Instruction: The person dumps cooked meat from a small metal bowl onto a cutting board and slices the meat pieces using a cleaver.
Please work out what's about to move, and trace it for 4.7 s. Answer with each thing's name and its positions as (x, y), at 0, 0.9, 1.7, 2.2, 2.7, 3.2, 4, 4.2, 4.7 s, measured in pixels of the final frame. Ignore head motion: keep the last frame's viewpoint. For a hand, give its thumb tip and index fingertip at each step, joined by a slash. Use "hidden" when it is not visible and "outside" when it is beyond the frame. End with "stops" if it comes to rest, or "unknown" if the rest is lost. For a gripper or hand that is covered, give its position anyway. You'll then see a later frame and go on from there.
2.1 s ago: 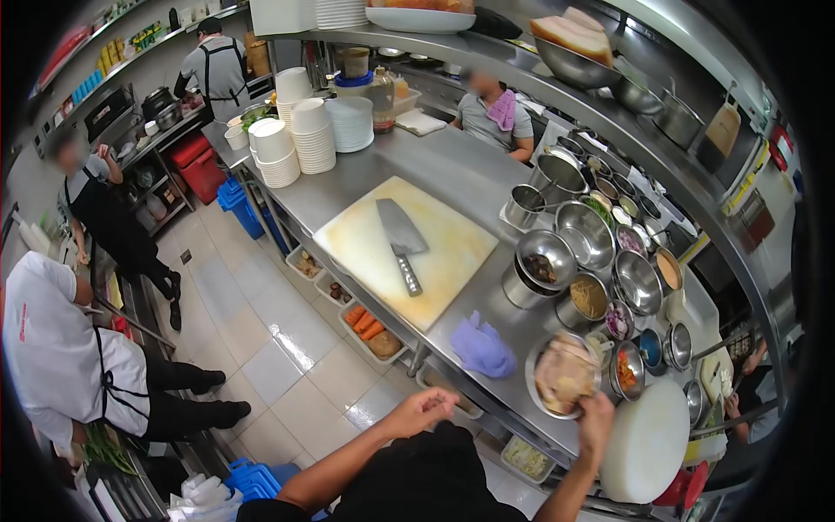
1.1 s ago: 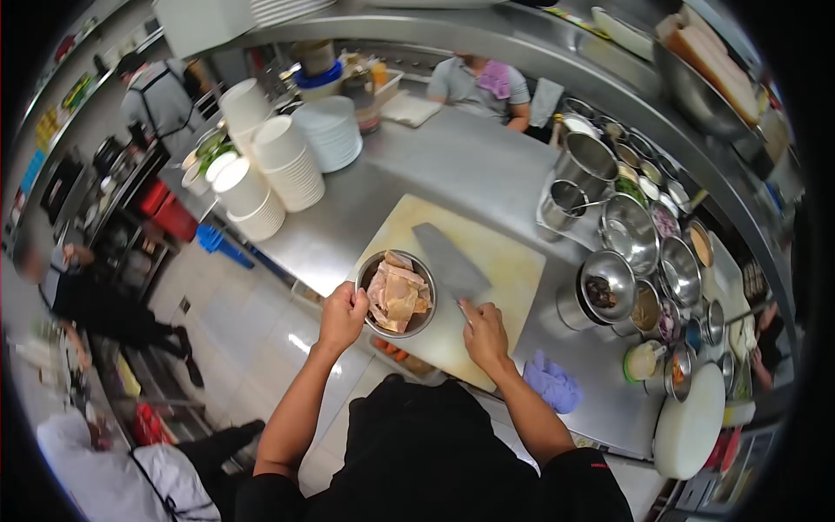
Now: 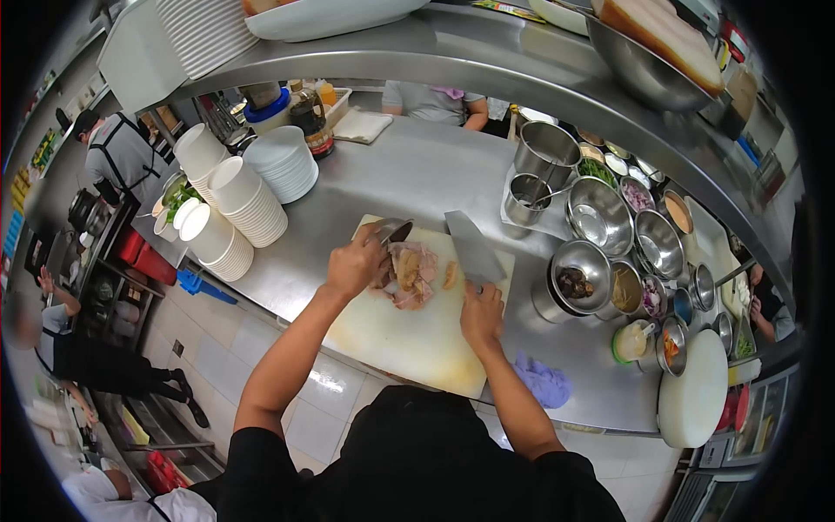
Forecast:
small metal bowl: (386, 238) (298, 272) stops
steel cleaver: (476, 257) (470, 253) (454, 305) (399, 335) (405, 332) (407, 330) (400, 347) (398, 349) (394, 353)
small pink meat piece: hidden (313, 274) (311, 273) (299, 269) (337, 310) (371, 329) stops
left hand: (376, 251)/(373, 249) (272, 280)/(271, 292) (308, 282)/(314, 274) (301, 277)/(300, 264) (334, 324)/(328, 298) (375, 339)/(369, 325) (366, 334)/(367, 329) stops
right hand: (472, 303)/(469, 283) (467, 297)/(467, 276) (466, 335)/(467, 326) (417, 355)/(424, 344) (424, 353)/(434, 345) (426, 355)/(435, 347) (426, 369)/(433, 357) (427, 374)/(434, 364) (424, 376)/(433, 372)

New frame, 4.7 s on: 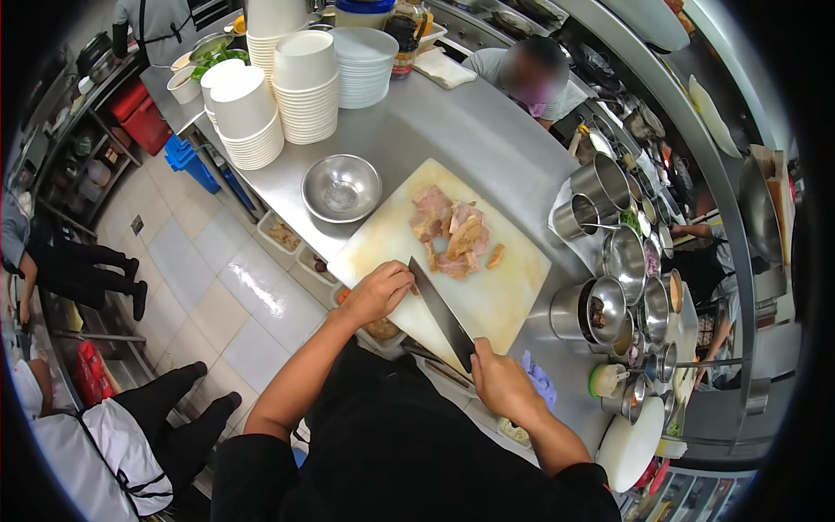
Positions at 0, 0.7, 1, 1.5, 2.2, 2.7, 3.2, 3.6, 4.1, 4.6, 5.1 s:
steel cleaver: (446, 324) (442, 313) (439, 308) (435, 304) (448, 308) (460, 319) (462, 322) (458, 324) (456, 327) (452, 316) (447, 312)
left hand: (407, 287)/(412, 282) (407, 287)/(412, 282) (407, 284)/(412, 279) (405, 284)/(409, 279) (392, 287)/(394, 283) (400, 283)/(411, 274) (402, 282)/(401, 274) (381, 291)/(387, 286) (406, 279)/(416, 276) stops
right hand: (476, 358)/(482, 355) (476, 350)/(479, 346) (473, 344)/(477, 341) (471, 340)/(473, 335) (464, 346)/(475, 341) (479, 348)/(487, 356) (478, 354)/(488, 357) (478, 352)/(488, 357) (479, 356)/(489, 355) (481, 348)/(486, 345) (479, 343)/(483, 339)

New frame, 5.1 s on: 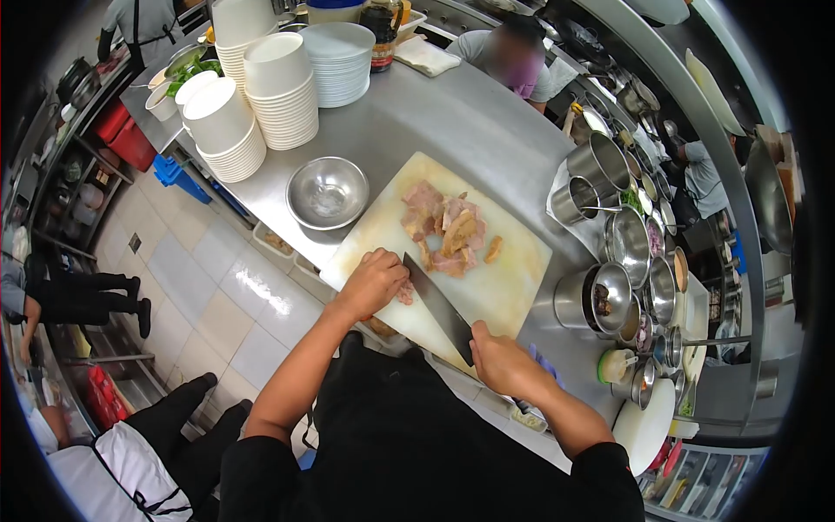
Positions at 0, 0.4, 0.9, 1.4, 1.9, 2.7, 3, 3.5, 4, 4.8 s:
steel cleaver: (444, 316) (439, 315) (438, 318) (426, 322) (411, 319) (461, 347) (444, 345) (408, 286) (494, 304) (492, 317)
small pink meat piece: (406, 292) (404, 287) (397, 286) (387, 286) (382, 288) hidden hidden hidden (320, 191) (320, 191)
left hand: (401, 282)/(404, 278) (394, 279)/(401, 274) (379, 293)/(392, 285) (373, 294)/(378, 288) (375, 292)/(377, 287) (431, 299)/(422, 277) (441, 298)/(437, 285) (376, 204)/(379, 193) (392, 239)/(405, 232) (412, 266)/(417, 262)
right hand: (479, 346)/(483, 341) (465, 352)/(471, 345) (466, 350)/(476, 346) (454, 357)/(463, 353) (440, 355)/(452, 352) (477, 369)/(469, 361) (454, 363)/(448, 359) (429, 316)/(422, 310) (504, 335)/(498, 332) (504, 346)/(499, 348)

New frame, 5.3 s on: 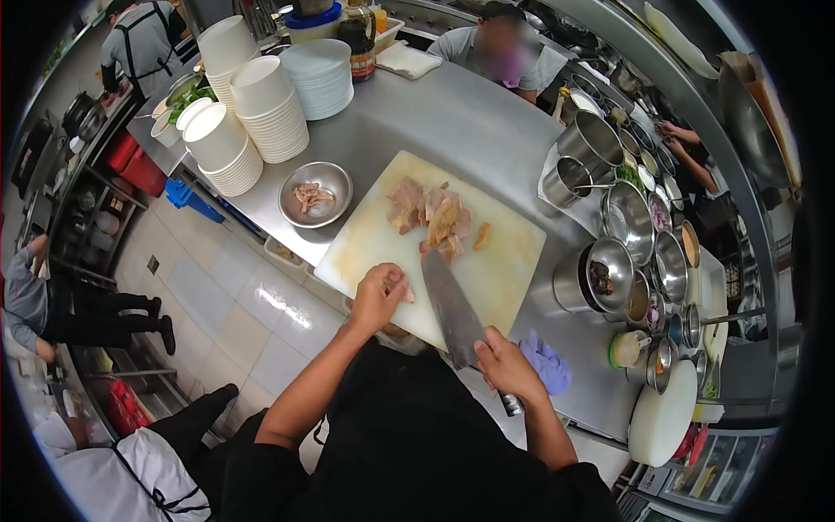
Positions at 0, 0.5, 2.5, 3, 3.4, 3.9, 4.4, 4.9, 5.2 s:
steel cleaver: (455, 321) (447, 320) hidden hidden hidden (438, 314) (428, 321) (448, 308) (455, 309)

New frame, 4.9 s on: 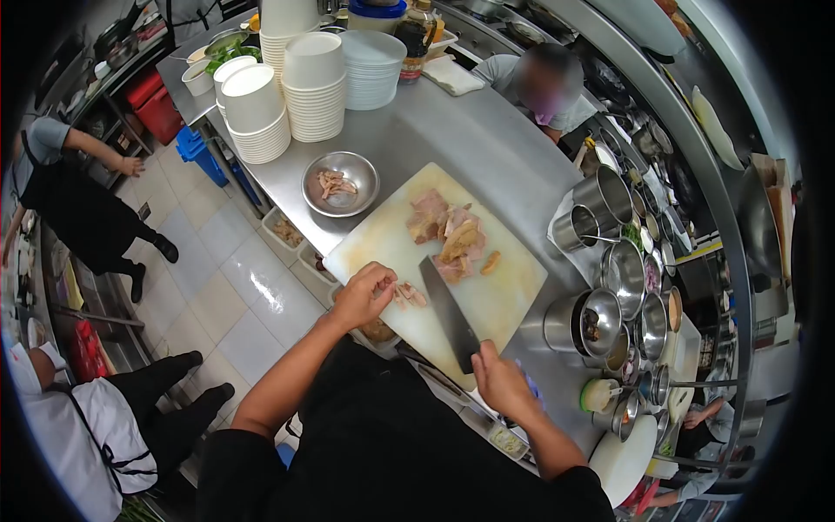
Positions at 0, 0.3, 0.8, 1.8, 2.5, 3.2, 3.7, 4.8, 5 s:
steel cleaver: (454, 325) (459, 327) (460, 336) (421, 262) (511, 324) (499, 324) (505, 328) (497, 335) (482, 342)
larger pink meat chunk: hidden hidden hidden hidden hidden (422, 290) (424, 283) (403, 253) (403, 253)
left hand: (394, 289)/(394, 283) (407, 294)/(411, 287) (408, 301)/(405, 275) (366, 176)/(361, 174) (442, 274)/(438, 258) (417, 290)/(427, 283) (430, 282)/(439, 276) (436, 313)/(430, 293) (434, 310)/(438, 298)
right hand: (474, 359)/(483, 355) (485, 356)/(492, 353) (480, 362)/(488, 361) (435, 292)/(429, 285) (512, 349)/(507, 346) (504, 352)/(498, 345) (508, 355)/(502, 351) (509, 361)/(506, 364) (501, 368)/(506, 368)

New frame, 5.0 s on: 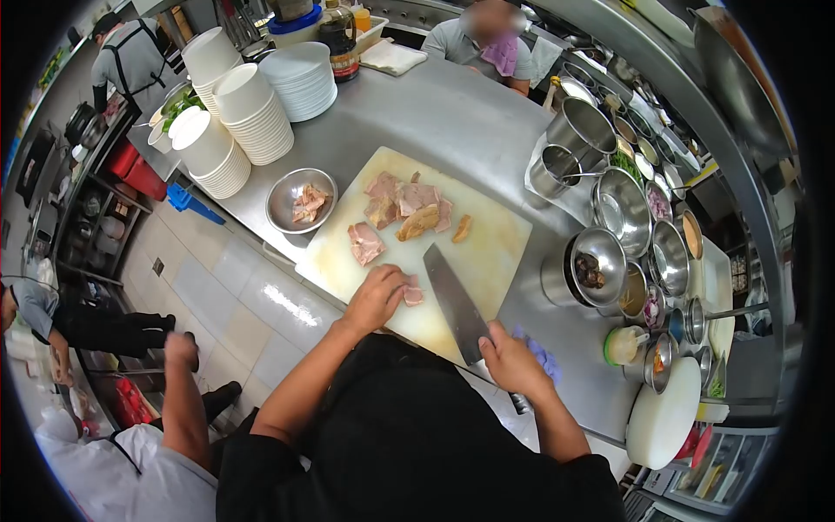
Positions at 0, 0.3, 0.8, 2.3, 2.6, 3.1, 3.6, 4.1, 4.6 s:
steel cleaver: (458, 315) (441, 320) (430, 314) (428, 328) (439, 320) (439, 320) (424, 322) (416, 310) (410, 308)
small pink meat chunk: (412, 292) (407, 294) (388, 290) hidden hidden hidden hidden hidden hidden
larger pink meat chunk: (365, 243) (365, 243) (365, 243) (368, 244) (369, 249) (380, 307) (397, 297) (391, 299) (385, 303)
left hand: (405, 291)/(404, 278) (407, 293)/(409, 286) (401, 291)/(401, 284) (360, 237)/(347, 230) (362, 239)/(353, 233) (386, 281)/(393, 263) (393, 296)/(396, 291) (383, 295)/(385, 291) (376, 295)/(380, 290)
right hand: (483, 338)/(492, 337) (472, 355)/(477, 351) (454, 350)/(461, 345) (451, 355)/(462, 352) (461, 346)/(471, 343) (462, 349)/(472, 345) (455, 362)/(461, 356) (447, 351)/(452, 344) (437, 345)/(445, 339)

